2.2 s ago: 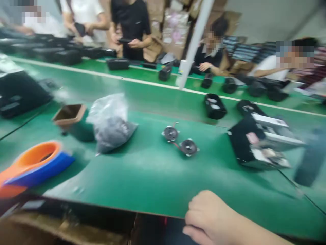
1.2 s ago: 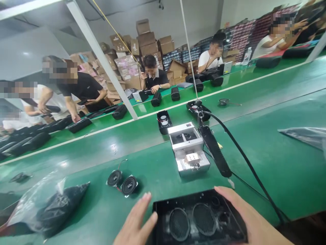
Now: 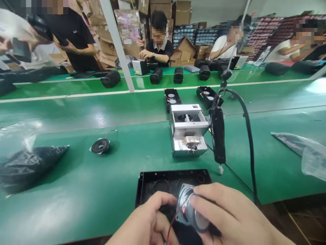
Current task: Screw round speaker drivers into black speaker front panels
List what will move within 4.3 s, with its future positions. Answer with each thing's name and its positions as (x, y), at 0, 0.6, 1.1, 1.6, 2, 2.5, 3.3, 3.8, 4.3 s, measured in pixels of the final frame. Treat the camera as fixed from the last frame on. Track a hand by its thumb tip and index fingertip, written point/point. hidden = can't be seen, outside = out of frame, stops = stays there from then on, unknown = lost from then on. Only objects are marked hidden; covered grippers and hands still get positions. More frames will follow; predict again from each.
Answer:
round speaker driver: (193, 208) (185, 194) (182, 187) (182, 187) (182, 187) (185, 188) (187, 185) stops
round speaker driver: (101, 146) (101, 146) (101, 146) (99, 158) (95, 183) (143, 185) (162, 189) (161, 193) (161, 192)
left hand: (183, 235)/(181, 209) (172, 163)/(181, 149) (113, 149)/(99, 137) (104, 159)/(100, 143) (93, 178)/(102, 172) (134, 163)/(150, 169) (161, 195)/(166, 179) (152, 197)/(164, 186) (152, 197)/(165, 188)
right hand: (201, 221)/(190, 204) (195, 194)/(185, 195) (193, 191)/(178, 187) (183, 198)/(175, 201) (186, 193)/(188, 201) (193, 195)/(185, 197) (191, 197)/(191, 197) stops

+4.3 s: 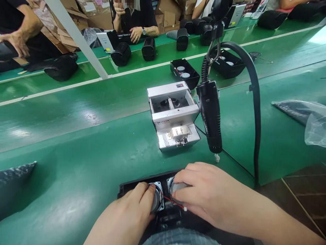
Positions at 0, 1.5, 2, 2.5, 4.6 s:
black electric screwdriver: (210, 117) (210, 117) (221, 109) hidden hidden
left hand: (141, 207)/(156, 193) (136, 209)/(156, 187) (156, 202)/(166, 174) (164, 195)/(175, 179) (162, 194)/(172, 184)
right hand: (183, 202)/(182, 204) (224, 148)/(219, 133) unknown

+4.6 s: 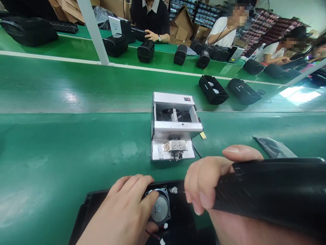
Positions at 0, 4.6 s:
left hand: (141, 214)/(155, 203) (158, 221)/(162, 193)

